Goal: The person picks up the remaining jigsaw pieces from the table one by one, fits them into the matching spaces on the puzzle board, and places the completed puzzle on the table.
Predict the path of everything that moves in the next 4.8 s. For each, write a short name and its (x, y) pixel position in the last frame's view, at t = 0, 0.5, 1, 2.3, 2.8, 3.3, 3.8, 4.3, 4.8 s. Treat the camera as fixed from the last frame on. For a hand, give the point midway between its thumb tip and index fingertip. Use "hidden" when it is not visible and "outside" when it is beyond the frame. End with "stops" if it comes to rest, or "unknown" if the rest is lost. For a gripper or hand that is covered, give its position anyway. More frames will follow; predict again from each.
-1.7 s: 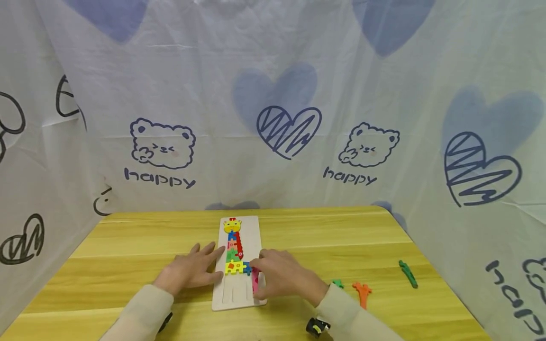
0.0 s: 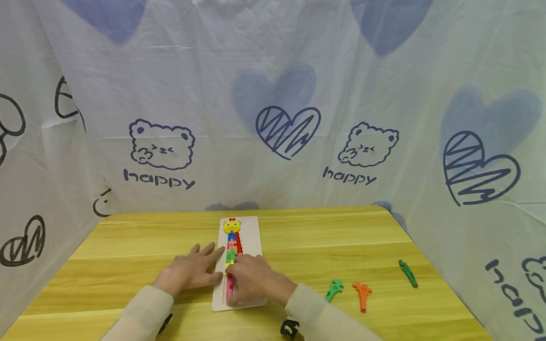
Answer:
right hand: (227, 284) (226, 286) (225, 285) (233, 277) (262, 270) (291, 269) (313, 278) (322, 287) (320, 289)

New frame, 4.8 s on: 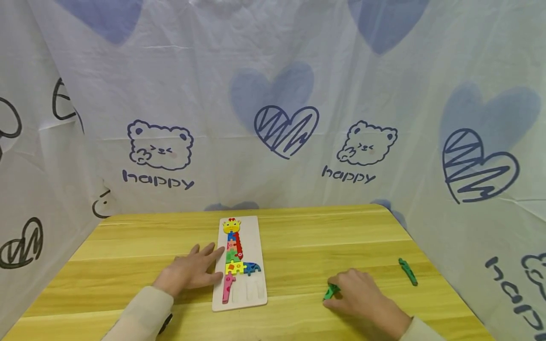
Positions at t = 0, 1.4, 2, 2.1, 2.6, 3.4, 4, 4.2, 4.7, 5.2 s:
light green giraffe leg puzzle piece: (330, 292) (290, 281) (271, 278) (267, 278) (255, 281) (246, 282) (241, 284) (240, 285) (237, 286) (235, 288)
right hand: (320, 289) (283, 277) (266, 275) (262, 275) (250, 277) (241, 280) (237, 282) (235, 283) (233, 285) (230, 285)

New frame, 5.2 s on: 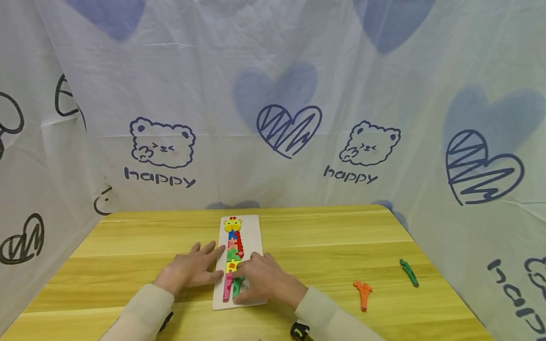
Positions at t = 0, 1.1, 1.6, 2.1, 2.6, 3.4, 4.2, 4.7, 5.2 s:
orange giraffe leg puzzle piece: (363, 294) (363, 294) (363, 294) (363, 294) (363, 294) (363, 294) (363, 294) (357, 291) (334, 283)
right hand: (231, 284) (232, 284) (232, 283) (244, 277) (282, 274) (332, 279) (349, 293) (343, 289) (322, 281)

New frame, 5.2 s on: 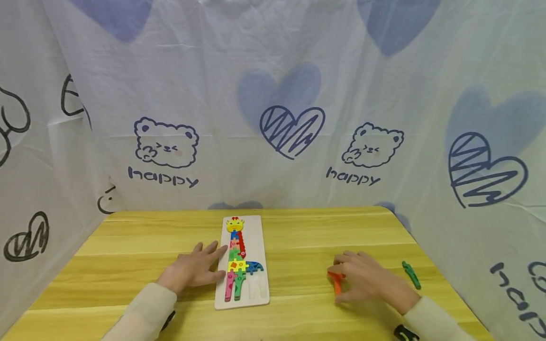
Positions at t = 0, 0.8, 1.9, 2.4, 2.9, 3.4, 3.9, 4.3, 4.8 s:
orange giraffe leg puzzle piece: (337, 283) (288, 275) (266, 278) (256, 282) (250, 283) stops
right hand: (324, 282) (280, 274) (258, 277) (248, 281) (243, 283) stops

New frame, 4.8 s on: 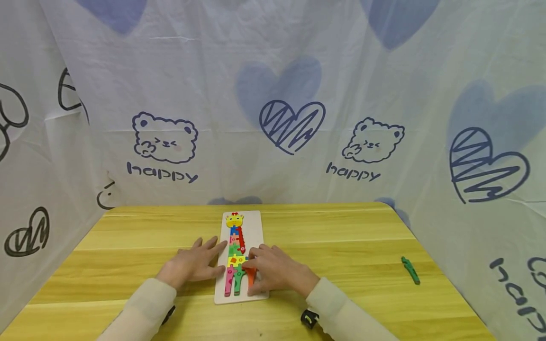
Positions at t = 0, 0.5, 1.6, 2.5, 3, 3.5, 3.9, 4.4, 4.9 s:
right hand: (243, 275) (243, 278) (254, 270) (333, 255) (361, 258) (381, 259) (392, 266) (399, 270) (396, 270)

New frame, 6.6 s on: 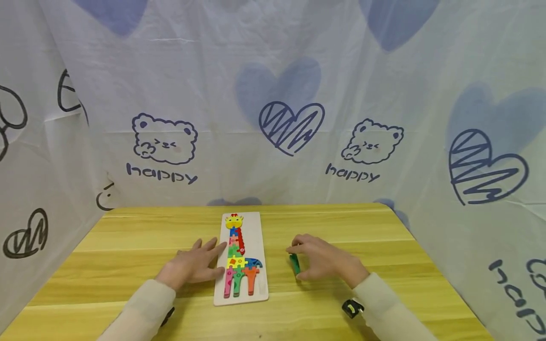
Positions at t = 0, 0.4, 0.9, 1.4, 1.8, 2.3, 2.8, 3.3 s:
dark green giraffe tail puzzle piece: (295, 265) (287, 269) (273, 273) (266, 275) (262, 279) stops
right hand: (288, 259) (280, 263) (268, 268) (262, 272) (258, 275) stops

